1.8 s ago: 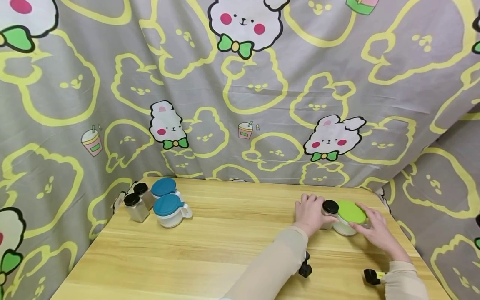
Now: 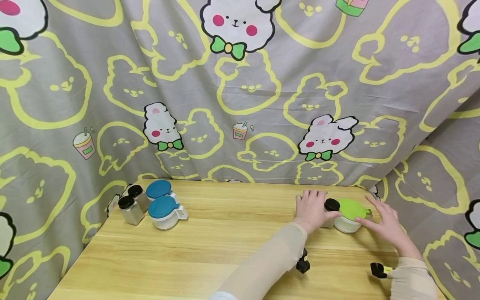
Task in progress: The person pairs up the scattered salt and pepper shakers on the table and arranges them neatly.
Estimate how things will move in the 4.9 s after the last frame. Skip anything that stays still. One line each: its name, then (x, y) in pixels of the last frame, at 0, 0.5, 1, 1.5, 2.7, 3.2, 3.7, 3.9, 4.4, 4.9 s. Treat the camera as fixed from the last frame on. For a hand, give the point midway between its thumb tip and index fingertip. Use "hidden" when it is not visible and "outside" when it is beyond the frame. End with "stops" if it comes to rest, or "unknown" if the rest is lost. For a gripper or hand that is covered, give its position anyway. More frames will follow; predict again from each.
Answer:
left hand: (337, 208) (333, 202) (319, 204) (301, 204) (277, 210) (267, 210) (257, 212) (252, 212) (240, 212) (226, 212)
right hand: (365, 207) (368, 202) (364, 201) (353, 200) (328, 205) (319, 209) (310, 212) (306, 213) (295, 220) (287, 224)

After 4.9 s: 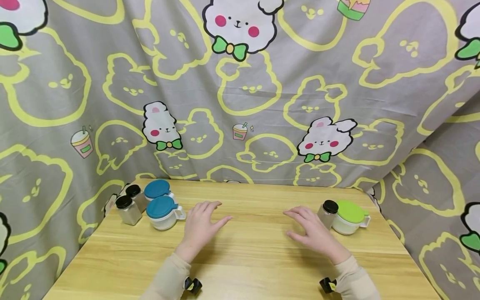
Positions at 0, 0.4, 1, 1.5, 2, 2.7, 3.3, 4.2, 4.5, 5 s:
left hand: (226, 213) (217, 212) (203, 209) (190, 203) (173, 199) (152, 197) (138, 198) (119, 204) stops
right hand: (286, 225) (280, 228) (270, 232) (260, 233) (251, 233) (243, 235) (235, 233) (217, 232) (211, 232) (201, 229)

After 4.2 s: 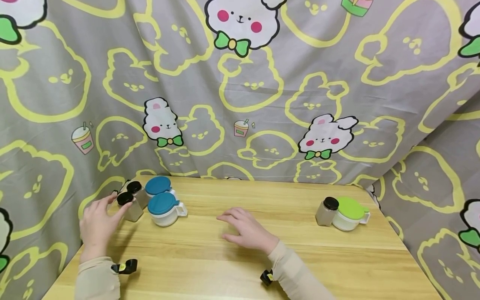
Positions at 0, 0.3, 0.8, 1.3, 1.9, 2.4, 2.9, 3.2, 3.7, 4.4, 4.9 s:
right hand: (219, 228) (213, 229) (203, 226) (193, 221) (188, 218) (181, 214) (175, 211) (170, 210) (168, 208) (165, 206) (162, 205)

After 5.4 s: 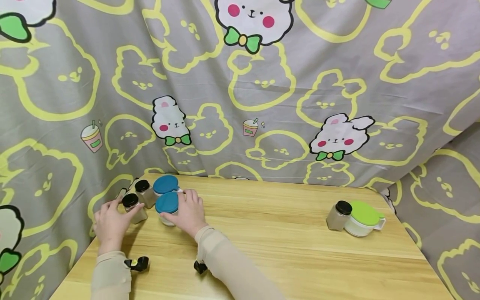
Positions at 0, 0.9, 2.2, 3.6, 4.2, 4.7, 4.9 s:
black-capped shaker with pale contents: (134, 208) (136, 210) (145, 210) (163, 209) (169, 209) (175, 210) (178, 210)
white seasoning pot with blue lid: (169, 208) (173, 209) (186, 210) (201, 209) (206, 209) (209, 210) (211, 210)
left hand: (129, 202) (129, 203) (141, 206) (160, 205) (166, 204) (172, 204) (176, 204)
right hand: (168, 204) (172, 206) (185, 205) (202, 204) (206, 204) (209, 205) unknown

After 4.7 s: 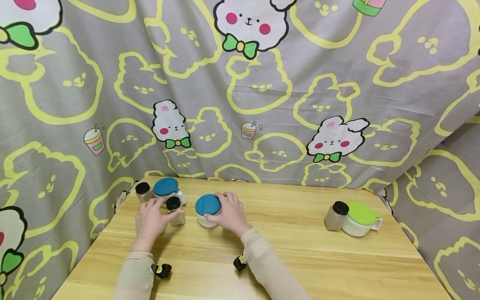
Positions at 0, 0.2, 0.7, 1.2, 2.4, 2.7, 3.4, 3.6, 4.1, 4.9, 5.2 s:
black-capped shaker with pale contents: (175, 211) (178, 211) (184, 210) (190, 210) (202, 210) (206, 210) (214, 209) (216, 210) (221, 210) (229, 209) (233, 209)
white seasoning pot with blue lid: (209, 211) (210, 211) (215, 211) (218, 210) (226, 211) (229, 211) (236, 211) (238, 211) (242, 211) (250, 212) (253, 211)
left hand: (173, 205) (176, 205) (182, 206) (189, 206) (202, 206) (206, 206) (214, 206) (216, 206) (222, 206) (231, 206) (235, 207)

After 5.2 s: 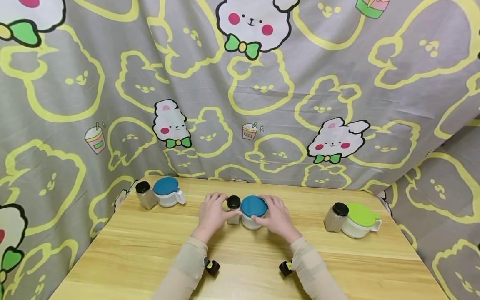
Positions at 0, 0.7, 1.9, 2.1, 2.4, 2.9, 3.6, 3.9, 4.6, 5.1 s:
black-capped shaker with pale contents: (233, 209) (242, 210) (251, 210) (254, 210) (257, 209) (264, 210) (270, 210) (271, 210) (275, 210) (276, 210)
white seasoning pot with blue lid: (253, 212) (261, 213) (271, 212) (274, 212) (278, 212) (283, 212) (289, 212) (292, 213) (295, 213) (296, 213)
left hand: (235, 207) (244, 206) (254, 207) (257, 207) (261, 206) (267, 207) (273, 207) (275, 207) (278, 208) (280, 207)
right hand: (256, 208) (265, 209) (276, 209) (279, 209) (282, 209) (289, 209) (295, 209) (297, 209) (300, 209) (301, 209)

